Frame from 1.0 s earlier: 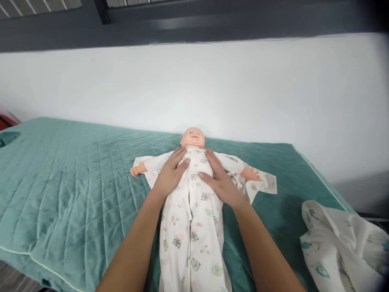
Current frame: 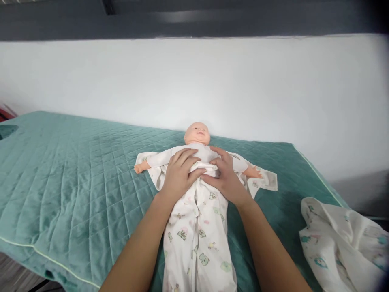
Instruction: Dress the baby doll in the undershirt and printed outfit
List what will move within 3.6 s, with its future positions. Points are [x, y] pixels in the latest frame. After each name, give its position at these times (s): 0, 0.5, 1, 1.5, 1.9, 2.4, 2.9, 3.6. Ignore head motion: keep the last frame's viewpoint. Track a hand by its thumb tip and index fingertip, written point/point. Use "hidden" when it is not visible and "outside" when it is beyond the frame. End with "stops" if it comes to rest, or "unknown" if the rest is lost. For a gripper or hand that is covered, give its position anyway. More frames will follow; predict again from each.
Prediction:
white baby pants with green and pink print: [198, 231] [195, 238] [195, 249] [197, 211] [198, 215] [198, 223] [192, 234] outside
left hand: [203, 168]/[202, 161] [201, 176]/[191, 175] [178, 211]/[169, 218] [182, 184]/[183, 182] [185, 211]/[181, 201] [189, 252]/[184, 231] [187, 271]/[181, 234] unknown
right hand: [201, 173]/[209, 170] [223, 212]/[230, 222] [212, 205]/[225, 216] [215, 180]/[218, 185] [217, 190]/[220, 185] [209, 225]/[213, 218] [197, 290]/[206, 262] unknown

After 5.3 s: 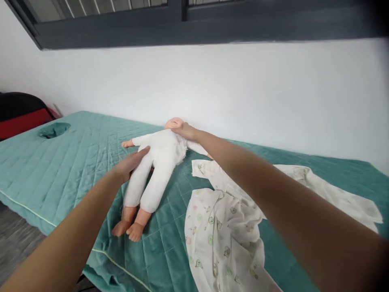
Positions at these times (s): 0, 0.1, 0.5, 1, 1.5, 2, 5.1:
white baby pants with green and pink print: [222, 239] [222, 239] [236, 284] hidden hidden hidden hidden
white baby shirt with green and pink print: [234, 180] [234, 180] [284, 200] hidden hidden hidden hidden
left hand: [152, 147]/[153, 154] [152, 150]/[147, 150] [225, 213]/[223, 202] unknown
right hand: [172, 128]/[176, 124] [188, 129]/[191, 133] [265, 173]/[268, 172] unknown

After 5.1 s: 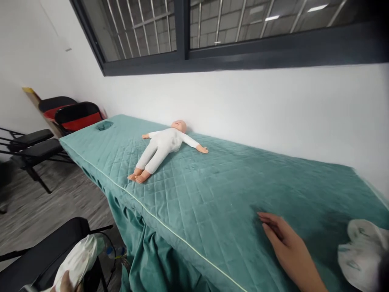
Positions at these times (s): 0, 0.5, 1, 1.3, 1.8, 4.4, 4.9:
white baby wrap shirt with teal print: [368, 260] [368, 260] outside outside [264, 217] [268, 215] [268, 217]
white baby pants with teal print: hidden hidden hidden hidden hidden outside [382, 258]
right hand: [263, 223]/[259, 216] [266, 227]/[258, 220] outside outside [251, 189]/[253, 176] outside [384, 237]/outside

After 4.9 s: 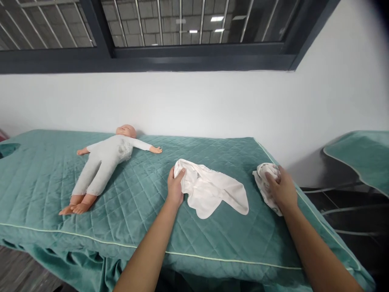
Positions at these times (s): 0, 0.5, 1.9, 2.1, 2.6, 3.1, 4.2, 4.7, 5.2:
white baby wrap shirt with teal print: [211, 188] [204, 184] [205, 189] [200, 188] [199, 184] [195, 168] [196, 171] [191, 170] [192, 169]
left hand: [186, 169]/[182, 165] [211, 147]/[206, 150] [161, 158]/[161, 156] [185, 174]/[190, 170] [189, 164]/[182, 153] [186, 154]/[181, 143] [188, 156]/[183, 150] [153, 170]/[153, 165] [150, 161]/[147, 155]
right hand: [267, 173]/[277, 166] [206, 161]/[201, 143] [228, 159]/[228, 158] [206, 173]/[202, 166] [204, 168]/[211, 157] [201, 154]/[208, 144] [201, 156]/[206, 151] [195, 160]/[197, 154] [194, 162]/[197, 155]

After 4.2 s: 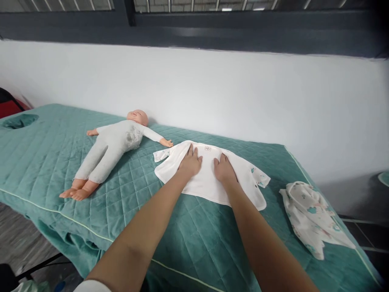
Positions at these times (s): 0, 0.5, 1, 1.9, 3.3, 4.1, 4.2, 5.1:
baby doll with white cloth body: [117, 140] [117, 140] [117, 140] [117, 140] [117, 140] [120, 135] [121, 135] [212, 163]
white baby wrap shirt with teal print: [207, 174] [202, 173] [203, 172] [208, 174] [210, 176] [234, 189] stops
left hand: [201, 157]/[196, 148] [160, 167]/[161, 160] [158, 156]/[156, 147] [173, 176]/[173, 176] [157, 169]/[161, 165] [102, 136]/[111, 143] [103, 135]/[113, 142] unknown
right hand: [217, 158]/[222, 153] [209, 163]/[212, 155] [207, 164]/[211, 156] [188, 184]/[192, 168] [243, 169]/[240, 164] [127, 115]/[137, 116] [127, 115]/[136, 115] [218, 135]/[224, 134]

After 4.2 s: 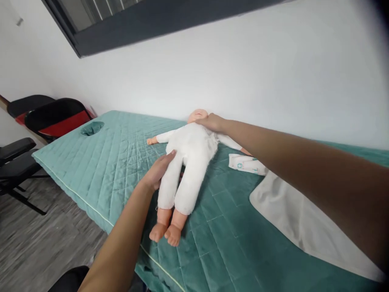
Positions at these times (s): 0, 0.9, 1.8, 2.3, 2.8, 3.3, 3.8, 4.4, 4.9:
baby doll with white cloth body: [190, 148] [387, 213] outside outside outside hidden hidden hidden hidden
white baby wrap shirt with teal print: [298, 213] [298, 213] [297, 214] [296, 214] [306, 219] [297, 207] [301, 211] [304, 213] [362, 203]
right hand: [192, 121]/[199, 121] [381, 152]/[379, 149] [297, 171]/[293, 158] [307, 173]/[299, 169] [303, 173]/[300, 167] outside/[386, 177] outside outside outside

